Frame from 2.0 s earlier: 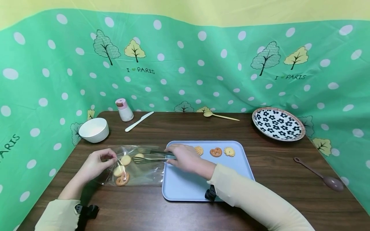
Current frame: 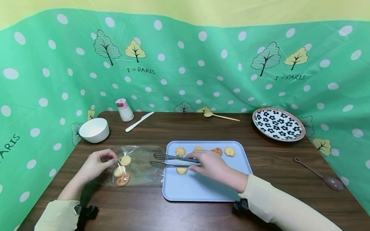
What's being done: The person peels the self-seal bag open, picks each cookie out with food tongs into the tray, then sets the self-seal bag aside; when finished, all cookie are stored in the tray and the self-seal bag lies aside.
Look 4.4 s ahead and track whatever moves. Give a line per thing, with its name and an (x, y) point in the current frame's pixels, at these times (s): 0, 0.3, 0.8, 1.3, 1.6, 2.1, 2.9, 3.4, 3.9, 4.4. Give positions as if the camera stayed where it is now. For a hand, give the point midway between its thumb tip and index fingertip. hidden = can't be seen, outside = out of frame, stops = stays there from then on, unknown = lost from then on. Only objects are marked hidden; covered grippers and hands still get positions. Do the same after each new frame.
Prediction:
metal food tongs: (178, 162) (164, 162) (148, 159) (147, 159) (158, 160) (155, 159) (174, 158) (209, 160) (225, 169) (206, 164)
plain round cookie: (125, 160) (125, 160) (125, 160) (126, 159) (135, 161) (136, 161) (153, 159) (182, 157) (199, 165) (198, 163)
right hand: (192, 164) (176, 162) (163, 160) (161, 159) (169, 160) (167, 160) (189, 159) (224, 164) (239, 174) (219, 167)

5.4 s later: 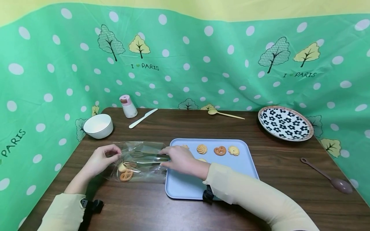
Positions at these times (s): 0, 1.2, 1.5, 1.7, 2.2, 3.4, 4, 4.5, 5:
metal food tongs: (151, 158) (149, 156) (149, 158) (150, 158) (154, 157) (227, 163) (248, 171) (238, 161) (192, 160)
plain round cookie: (123, 167) (128, 163) (129, 161) (130, 161) (133, 160) (201, 156) (222, 164) stops
right hand: (164, 160) (161, 157) (160, 158) (160, 159) (165, 157) (242, 168) (264, 178) (253, 167) (206, 163)

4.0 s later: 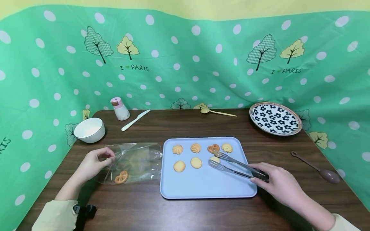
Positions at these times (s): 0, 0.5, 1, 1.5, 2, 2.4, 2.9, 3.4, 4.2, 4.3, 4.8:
metal food tongs: (240, 167) (230, 158) (184, 159) (154, 162) (145, 162) (148, 162) (147, 166) (152, 164) (199, 157) (209, 158) (249, 162)
brown pretzel-shaped cookie: (121, 177) (121, 177) (121, 177) (121, 177) (121, 177) (126, 173) (126, 172) (131, 170) (175, 155) (183, 155) (220, 156)
right hand: (256, 173) (245, 163) (198, 162) (168, 162) (159, 162) (160, 162) (159, 166) (164, 163) (213, 160) (223, 160) (264, 167)

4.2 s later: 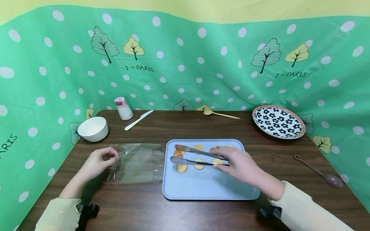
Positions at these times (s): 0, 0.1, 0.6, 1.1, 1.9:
metal food tongs: (203, 158) (212, 159) (253, 165) (258, 170) (272, 159)
brown pretzel-shaped cookie: (178, 155) (186, 156) (223, 158) (231, 162) (231, 164)
right hand: (217, 161) (227, 162) (267, 169) (275, 176) (288, 165)

